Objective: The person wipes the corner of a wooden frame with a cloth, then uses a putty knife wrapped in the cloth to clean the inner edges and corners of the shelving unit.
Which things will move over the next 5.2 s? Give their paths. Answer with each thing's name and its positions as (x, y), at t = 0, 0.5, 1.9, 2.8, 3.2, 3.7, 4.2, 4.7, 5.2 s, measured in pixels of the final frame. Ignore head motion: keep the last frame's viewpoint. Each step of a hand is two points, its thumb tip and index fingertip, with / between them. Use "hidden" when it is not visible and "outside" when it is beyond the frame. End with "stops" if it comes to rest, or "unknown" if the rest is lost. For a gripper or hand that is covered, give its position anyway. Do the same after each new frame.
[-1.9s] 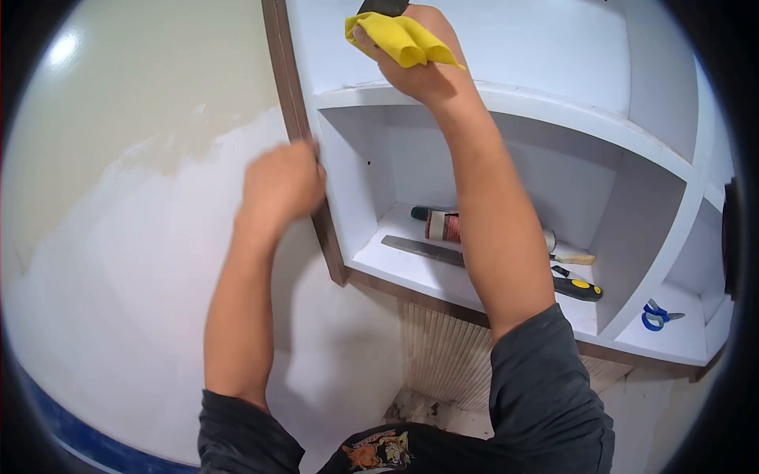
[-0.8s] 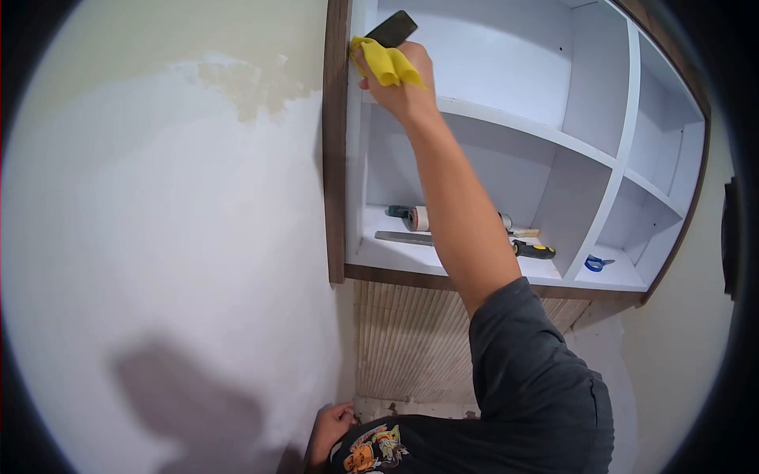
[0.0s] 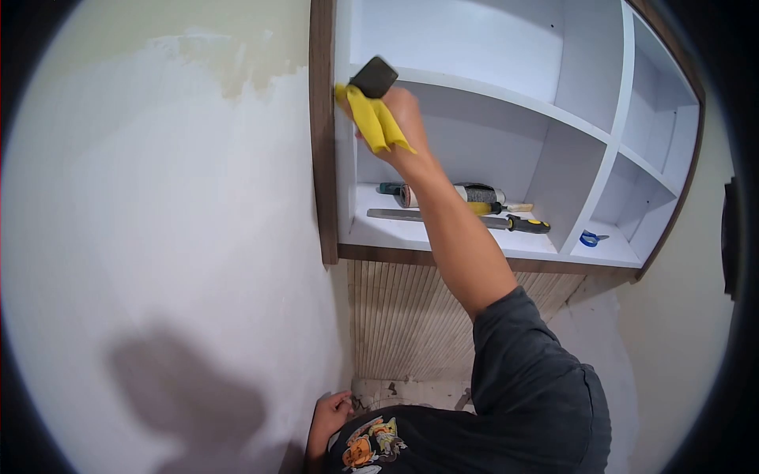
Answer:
yellow cloth: (374, 118) (371, 123) (377, 134) (376, 135) (376, 157) (413, 168) (445, 218) (445, 230) (432, 239)
dark metal putty knife: (372, 78) (376, 82) (383, 97) (381, 98) (378, 119) (413, 136) (444, 190) (443, 205) (429, 215)
left hand: (348, 402)/(350, 394) (348, 402)/(350, 395) (348, 403)/(350, 394) (352, 389)/(353, 381) (365, 322)/(365, 309) (354, 195)/(347, 183) (348, 171)/(343, 166) (342, 148)/(337, 144) (351, 24)/(335, 4)
right hand: (341, 97)/(361, 106) (347, 110)/(356, 107) (350, 114)/(354, 113) (362, 123)/(361, 121) (361, 137)/(356, 138) (380, 159)/(378, 171) (414, 203)/(411, 205) (422, 213)/(421, 211) (419, 232)/(414, 222)

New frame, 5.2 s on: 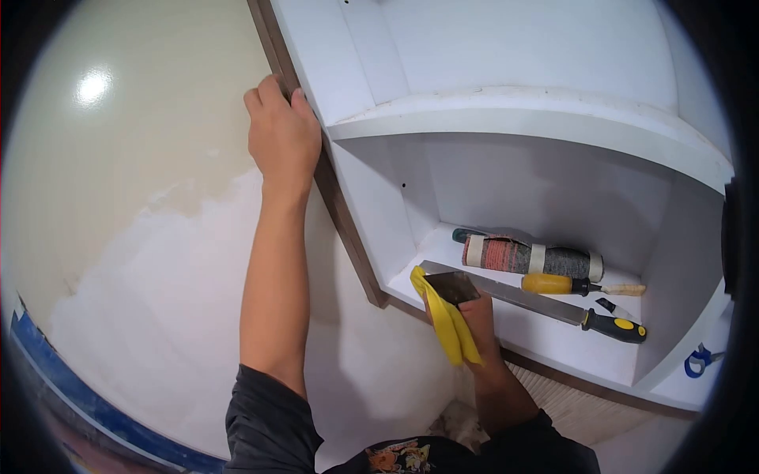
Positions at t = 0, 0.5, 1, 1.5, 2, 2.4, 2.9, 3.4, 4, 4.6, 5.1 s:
yellow cloth: (445, 318) (444, 323) (448, 311) (419, 278) (364, 198) (375, 244) (371, 243) (360, 230) (355, 210) (359, 213) (362, 231)
dark metal putty knife: (452, 288) (447, 287) (454, 276) (421, 232) (363, 158) (376, 210) (372, 213) (359, 197) (356, 175) (357, 179) (365, 201)
left hand: (298, 92)/(276, 81) (251, 12)/(247, 28) (288, 65)/(270, 75) (351, 237)/(332, 221) (379, 375)/(374, 364) (379, 406)/(376, 395) (387, 406)/(385, 394) (394, 402)/(393, 391) (396, 400)/(395, 390) stops
right hand: (427, 306)/(429, 294) (426, 308)/(429, 296) (424, 294)/(428, 290) (379, 254)/(387, 254) (338, 179)/(348, 186) (363, 219)/(361, 220) (348, 219)/(357, 213) (342, 204)/(346, 201) (338, 189)/(339, 190) (344, 198)/(346, 200) (343, 211)/(350, 209)

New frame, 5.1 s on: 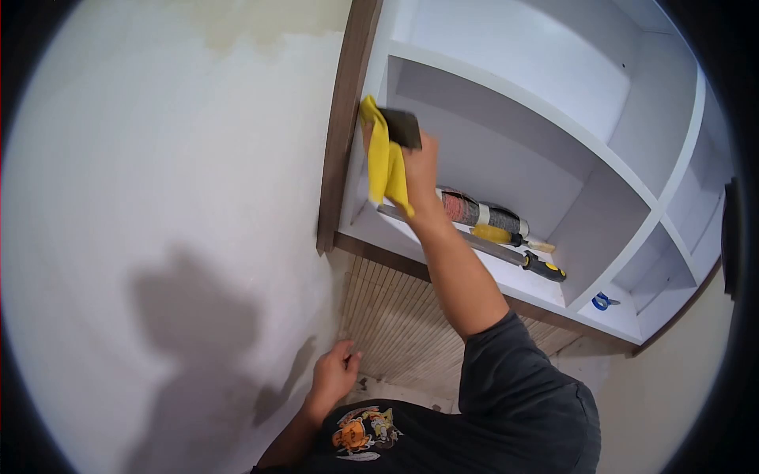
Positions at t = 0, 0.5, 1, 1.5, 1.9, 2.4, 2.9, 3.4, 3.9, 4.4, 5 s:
yellow cloth: (384, 159) (380, 178) (379, 172) (374, 173) (384, 164) (418, 133) (420, 143) (435, 217) (437, 228) (440, 226) (440, 245)
dark metal putty knife: (401, 128) (396, 148) (395, 141) (389, 144) (397, 131) (435, 117) (431, 130) (437, 184) (437, 191) (446, 193) (436, 201)
left hand: (358, 355)/(350, 345) (357, 350)/(349, 340) (362, 350)/(354, 340) (361, 350)/(354, 339) (360, 348)/(353, 338) (356, 343)/(349, 333) (355, 308)/(351, 301) (370, 200)/(379, 198) (366, 214)/(373, 214) (370, 216)/(372, 216) (380, 216)/(378, 210)
right hand: (368, 132)/(370, 132) (370, 160)/(369, 149) (373, 152)/(369, 136) (369, 150)/(370, 137) (374, 135)/(370, 127) (387, 110)/(384, 122) (400, 135)/(392, 149) (404, 215)/(398, 216) (408, 222)/(398, 226) (419, 208)/(406, 215) (406, 218)/(393, 218)

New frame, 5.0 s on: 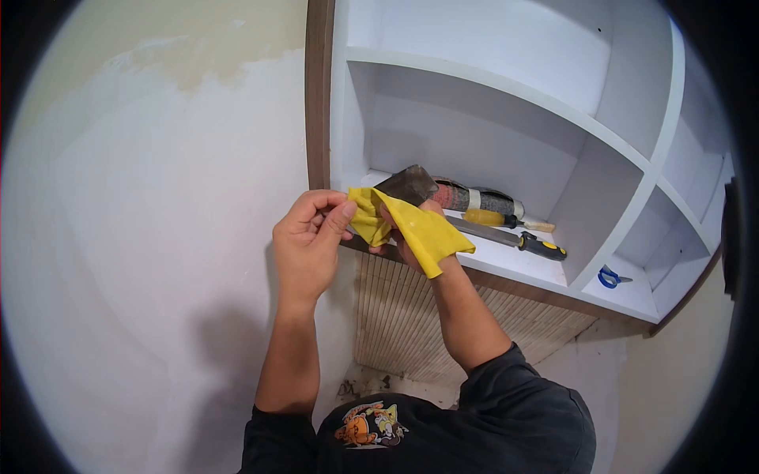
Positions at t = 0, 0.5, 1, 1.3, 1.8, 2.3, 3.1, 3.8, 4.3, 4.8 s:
yellow cloth: (412, 228) (406, 240) (401, 227) (400, 211) (355, 113) (343, 135) (345, 127) (350, 197) (349, 195) (349, 202)
dark metal putty knife: (407, 187) (403, 206) (407, 196) (409, 172) (376, 75) (366, 94) (369, 87) (365, 163) (366, 159) (363, 169)
left hand: (347, 205)/(347, 199) (343, 216)/(349, 206) (351, 199)/(353, 184) (344, 174)/(343, 151) (351, 305)/(348, 284) (357, 330)/(355, 313) (361, 327)/(361, 310) (361, 335)/(359, 317) stops
right hand: (378, 205)/(369, 207) (372, 230)/(356, 192) (378, 202)/(365, 201) (362, 175)/(364, 183) (354, 82)/(347, 76) (337, 108)/(339, 95) (345, 98)/(344, 90) (343, 169)/(344, 164) (341, 165)/(342, 157) (339, 180)/(343, 167)

